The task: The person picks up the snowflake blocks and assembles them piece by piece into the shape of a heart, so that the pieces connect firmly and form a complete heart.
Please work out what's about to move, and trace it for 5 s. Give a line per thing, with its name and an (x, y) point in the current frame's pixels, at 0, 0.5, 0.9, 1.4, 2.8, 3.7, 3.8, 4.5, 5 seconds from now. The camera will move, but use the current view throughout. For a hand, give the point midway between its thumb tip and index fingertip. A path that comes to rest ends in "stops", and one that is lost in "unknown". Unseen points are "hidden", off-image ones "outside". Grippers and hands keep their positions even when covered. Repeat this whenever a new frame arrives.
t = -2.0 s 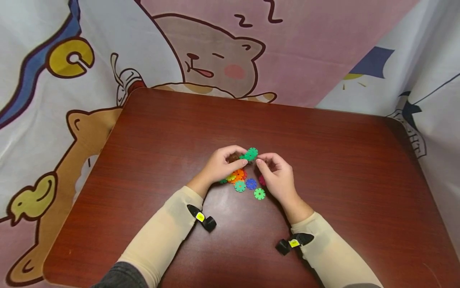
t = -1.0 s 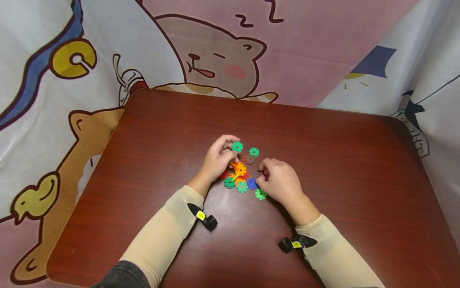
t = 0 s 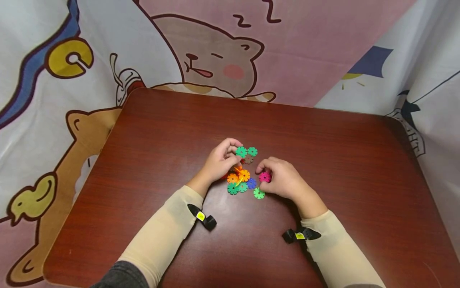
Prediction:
multicolored snowflake block chain: (242, 173) (243, 178) (243, 181) (241, 182) (235, 182) stops
pink snowflake block: (264, 177) (262, 167) (262, 163) (260, 163) (255, 168) (254, 168) (253, 168) (250, 161) (250, 163)
left hand: (246, 153) (250, 157) (253, 159) (254, 161) (252, 161) (252, 161) (252, 161) (248, 155) (249, 155)
right hand: (266, 179) (263, 168) (265, 165) (265, 167) (259, 171) (257, 172) (256, 173) (255, 165) (257, 165)

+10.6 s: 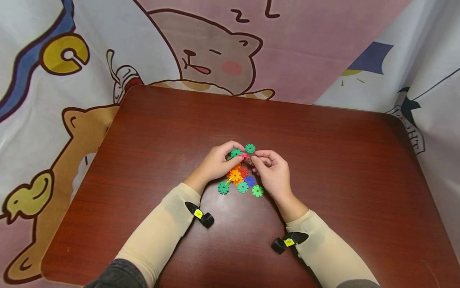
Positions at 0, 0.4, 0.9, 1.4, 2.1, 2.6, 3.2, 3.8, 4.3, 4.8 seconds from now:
green snowflake block: (250, 149) (250, 149) (250, 149) (250, 149) (253, 153) (254, 157) (258, 163) (261, 153) (259, 154) (255, 155)

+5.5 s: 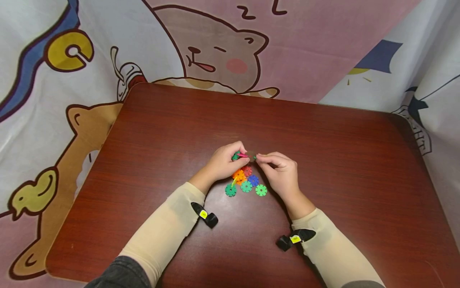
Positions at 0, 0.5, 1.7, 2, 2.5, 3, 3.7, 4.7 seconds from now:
red snowflake block: (248, 170) (248, 170) (253, 165) (268, 154) (268, 153) (267, 154) (264, 157) (263, 152)
right hand: (263, 160) (261, 162) (258, 166) (272, 153) (275, 151) (272, 151) (270, 153) (264, 164)

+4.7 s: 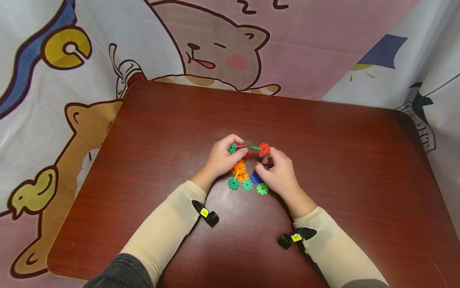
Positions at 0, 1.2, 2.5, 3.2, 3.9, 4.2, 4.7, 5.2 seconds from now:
red snowflake block: (264, 150) (263, 147) (263, 146) (262, 148) (261, 142) (261, 142) (262, 140) (260, 146)
blue snowflake block: (256, 178) (253, 168) (273, 148) (269, 151) (270, 144) (271, 144) (270, 140) (269, 147)
mint green snowflake block: (247, 185) (247, 185) (247, 185) (247, 185) (247, 185) (247, 185) (247, 185) (252, 176)
left hand: (250, 148) (249, 146) (249, 146) (249, 149) (247, 143) (247, 143) (246, 143) (243, 138)
right hand: (265, 162) (258, 169) (278, 149) (274, 152) (270, 160) (261, 173) (254, 186) (257, 178)

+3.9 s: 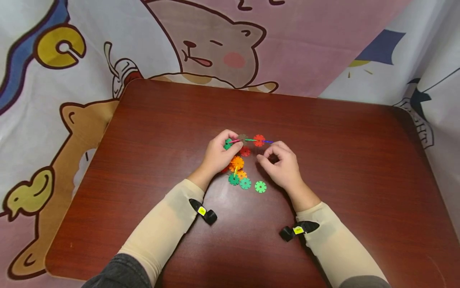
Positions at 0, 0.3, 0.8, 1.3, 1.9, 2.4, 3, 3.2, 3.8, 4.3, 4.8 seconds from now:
multicolored snowflake block chain: (237, 162) (237, 163) (239, 160) (238, 161) (238, 162) (239, 158) (237, 158) (236, 157) (239, 152) (241, 153) (237, 150)
pink snowflake block: (236, 141) (236, 141) (237, 139) (237, 141) (237, 142) (237, 141) (236, 139) (234, 139) (241, 133) stops
mint green snowflake block: (245, 183) (245, 183) (245, 183) (250, 175) (252, 169) (251, 171) (246, 173) (246, 171) (245, 171) (246, 171) (241, 167)
left hand: (245, 142) (245, 141) (244, 141) (241, 137) (233, 165) (240, 169) (240, 168) (239, 167) (241, 166) (242, 165) (238, 159)
right hand: (268, 158) (259, 171) (252, 184) (255, 176) (257, 171) (255, 173) (250, 176) (250, 175) (249, 175) (247, 176) (245, 173)

